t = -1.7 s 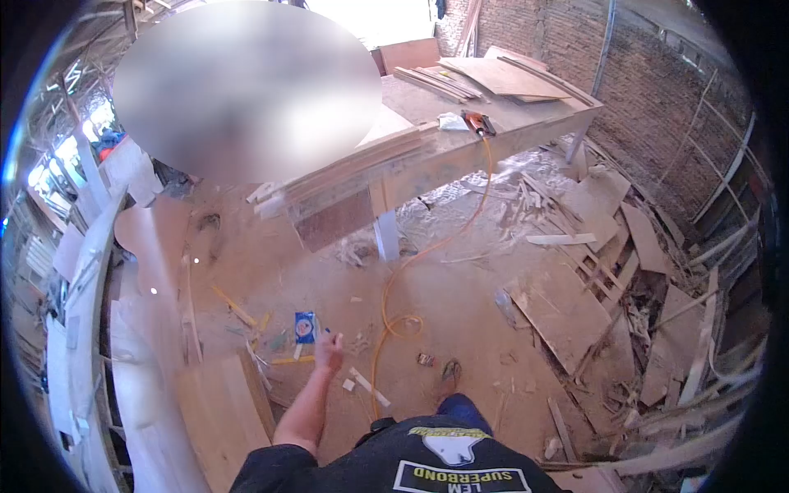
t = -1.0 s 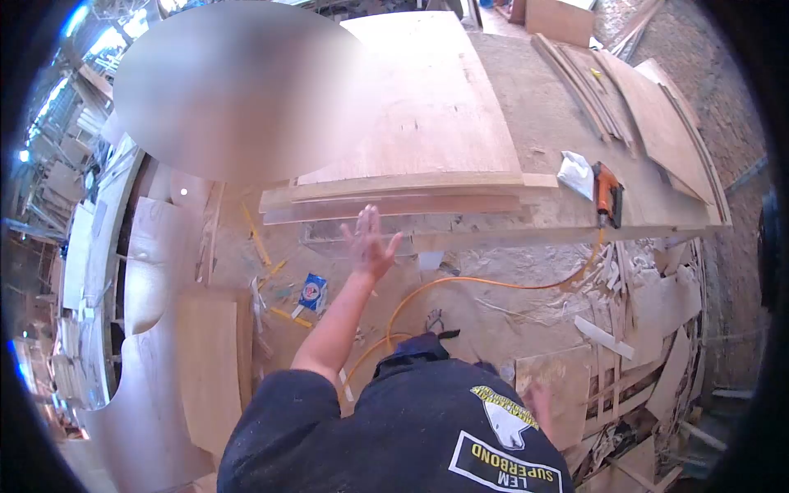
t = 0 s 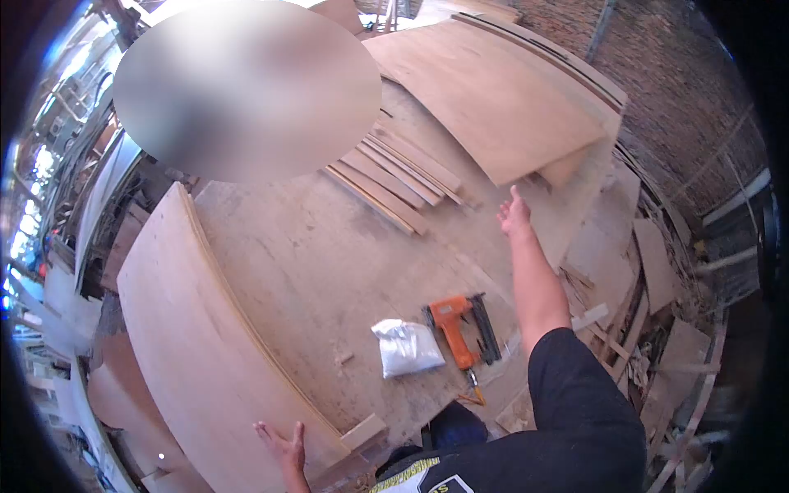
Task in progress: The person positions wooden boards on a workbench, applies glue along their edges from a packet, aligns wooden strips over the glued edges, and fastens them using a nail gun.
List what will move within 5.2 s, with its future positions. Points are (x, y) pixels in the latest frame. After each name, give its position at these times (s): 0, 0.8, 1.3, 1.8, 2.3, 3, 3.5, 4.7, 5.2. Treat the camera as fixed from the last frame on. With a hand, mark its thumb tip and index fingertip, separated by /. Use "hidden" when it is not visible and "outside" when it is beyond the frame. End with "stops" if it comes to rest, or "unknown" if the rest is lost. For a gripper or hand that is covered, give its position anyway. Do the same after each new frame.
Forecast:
large plywood sheet: (493, 105) (495, 117) (503, 259) (475, 328) (436, 309) (375, 323) (270, 408) (213, 421) (207, 428)
left hand: (299, 427)/(259, 424) (296, 423)/(260, 419) (417, 393)/(445, 386) (372, 450)/(387, 441) (349, 464)/(349, 455) outside outside (323, 474)/(335, 465) (337, 484)/(355, 480)
right hand: (511, 189)/(507, 198) (515, 210)/(510, 210) (478, 429)/(471, 417) (581, 437)/(575, 430) (577, 307)/(571, 309) (549, 310)/(554, 305) (363, 401)/(370, 392) (315, 492)/(312, 486) outside/(314, 492)

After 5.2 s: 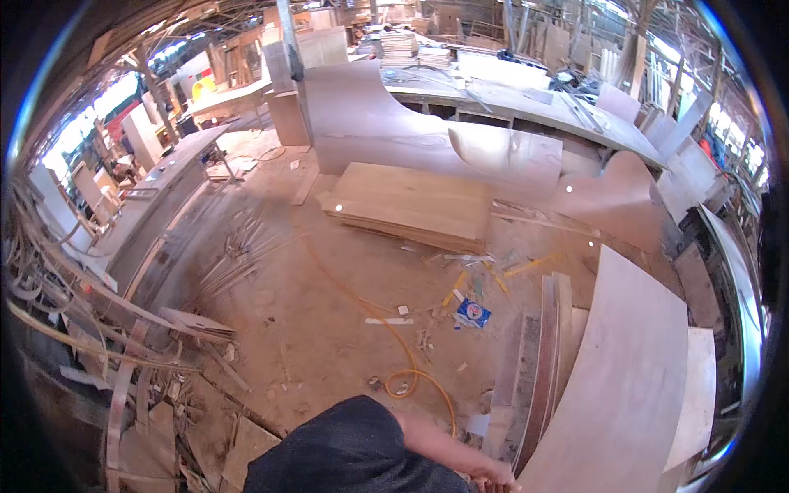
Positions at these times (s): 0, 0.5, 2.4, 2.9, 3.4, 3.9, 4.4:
large plywood sheet: (623, 382) (600, 456) (540, 369) (545, 379) (553, 393) (588, 388) (639, 400)
left hand: (524, 485)/(508, 492) (563, 389)/(550, 399) (488, 471)/(474, 473) (420, 295)/(410, 305) (414, 310)/(414, 316) (468, 355)/(466, 361) (575, 435)/(571, 438)
right hand: (537, 466)/(540, 464) outside outside (488, 464)/(513, 479) (501, 462)/(519, 489) (588, 469)/(605, 477) outside

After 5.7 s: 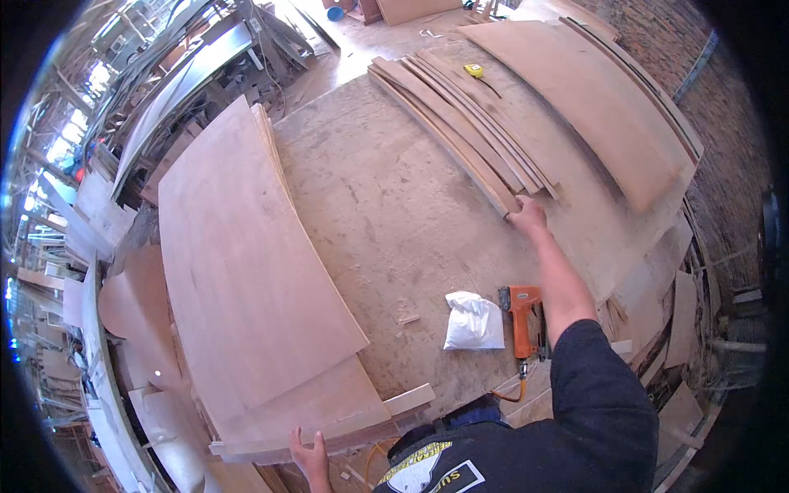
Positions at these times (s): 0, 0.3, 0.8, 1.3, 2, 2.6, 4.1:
long wooden strip: (449, 138) (455, 164) (415, 353) (228, 404) (272, 388) (303, 391) (309, 378)
white glue packet: (473, 323) (473, 323) (473, 323) (473, 323) (468, 324) (472, 333) (432, 425)
left hand: (319, 436)/(298, 429) (317, 422)/(299, 415) (343, 421)/(338, 405) (215, 423)/(224, 404) (265, 438)/(260, 425) (276, 420)/(270, 402) (218, 436)/(212, 433)
right hand: (506, 216)/(516, 195) (510, 255)/(503, 235) (422, 462)/(408, 420) (368, 481)/(343, 458) (459, 324)/(482, 295) (455, 329)/(474, 312) (443, 417)/(423, 418)

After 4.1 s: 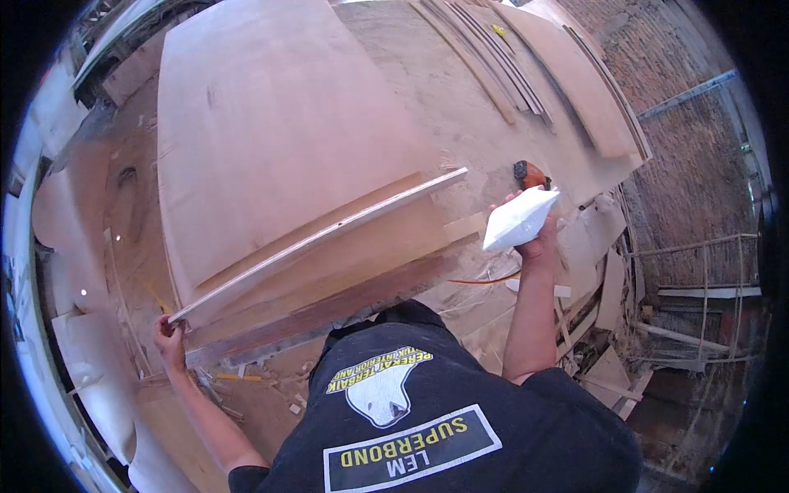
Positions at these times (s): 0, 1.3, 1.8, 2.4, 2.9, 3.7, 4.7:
long wooden strip: (314, 238) (277, 269) (231, 289) (235, 288) (252, 278) (285, 262) (319, 245)
white glue packet: (519, 219) (289, 300) (223, 298) (226, 294) (261, 275) (330, 251) (437, 216)
left hand: (181, 323)/(174, 317) (195, 330)/(184, 317) (193, 336)/(185, 319) stops
right hand: (544, 191)/(532, 189) (245, 312)/(250, 279) (197, 329)/(193, 307) (201, 321)/(198, 304) (230, 298)/(230, 281) (289, 265)/(289, 250) (397, 214)/(397, 199)

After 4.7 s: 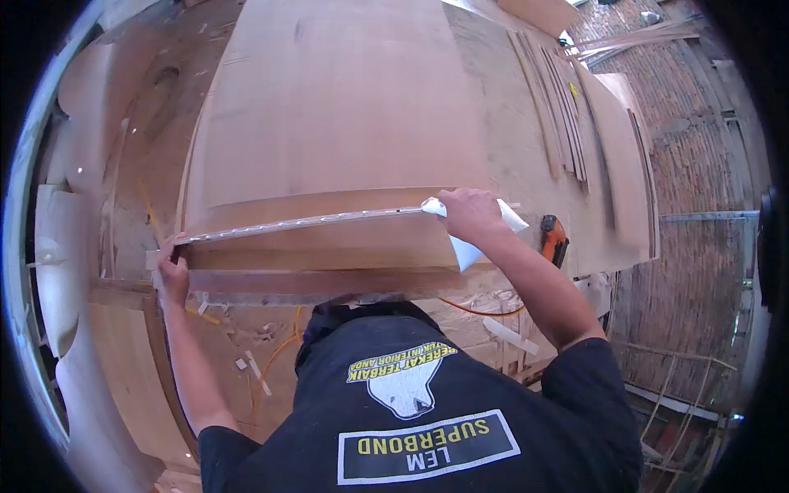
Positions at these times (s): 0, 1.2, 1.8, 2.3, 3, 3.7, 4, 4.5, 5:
long wooden strip: (345, 217) (346, 222) (341, 227) (356, 220) (339, 204) (340, 203) (340, 203) (373, 198) (379, 201)
white glue packet: (475, 234) (545, 242) (525, 239) stops
left hand: (179, 256)/(183, 235) (177, 251)/(179, 235) (176, 256)/(173, 239) (169, 248)/(165, 240) (159, 219)/(154, 217) (163, 219)/(159, 218) (168, 224)/(161, 227) (454, 211)/(448, 169) (444, 207)/(443, 171)
right hand: (441, 218)/(445, 204) (524, 219)/(528, 209) (523, 217)/(531, 214) (505, 211)/(498, 208) (481, 193)/(481, 189) stops

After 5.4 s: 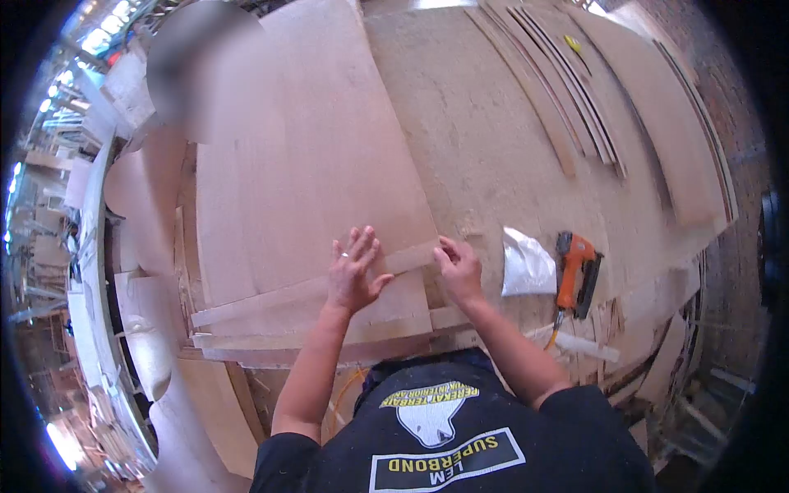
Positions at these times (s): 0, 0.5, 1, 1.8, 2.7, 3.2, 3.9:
long wooden strip: (318, 288) (321, 285) (319, 284) (333, 282) (333, 278) stops
orange nail gun: (576, 271) (576, 271) (576, 262) (492, 234) (446, 227) (455, 225) (398, 243)
right hand: (436, 251)/(440, 238) (435, 256)/(439, 242) (558, 281)/(575, 277) (487, 256)/(484, 232) (448, 247)/(443, 232) (453, 252)/(451, 228) (392, 267)/(393, 248)

